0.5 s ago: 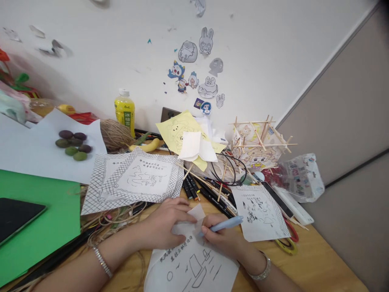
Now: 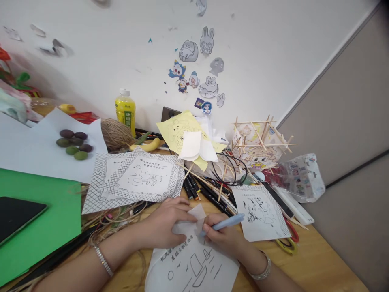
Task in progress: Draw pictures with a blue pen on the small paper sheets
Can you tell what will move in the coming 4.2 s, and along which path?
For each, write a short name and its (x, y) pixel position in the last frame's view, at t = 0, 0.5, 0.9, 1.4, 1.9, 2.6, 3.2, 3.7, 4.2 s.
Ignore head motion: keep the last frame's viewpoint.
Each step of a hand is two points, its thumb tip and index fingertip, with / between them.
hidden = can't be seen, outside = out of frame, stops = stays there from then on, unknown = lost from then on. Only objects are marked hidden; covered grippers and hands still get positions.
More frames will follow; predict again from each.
light blue pen: (224, 224) (224, 226) (226, 223) (225, 230) (225, 231) (226, 230) (227, 221) (224, 222) (239, 209)
white paper sheet with sailboat drawing: (194, 260) (194, 260) (194, 260) (194, 260) (194, 260) (194, 260) (194, 260) (192, 257) (213, 217)
left hand: (181, 239)/(199, 226) (181, 239)/(199, 227) (181, 239)/(199, 226) (182, 239)/(198, 225) (182, 239)/(198, 225) (181, 239)/(198, 224) (180, 239)/(199, 225) (181, 221)/(194, 215) (189, 197)/(193, 185)
right hand: (203, 226)/(211, 236) (203, 226)/(211, 236) (205, 224)/(211, 235) (202, 233)/(212, 243) (202, 234)/(213, 243) (204, 232)/(214, 241) (208, 222)/(213, 232) (208, 211)/(199, 205) (230, 191)/(225, 182)

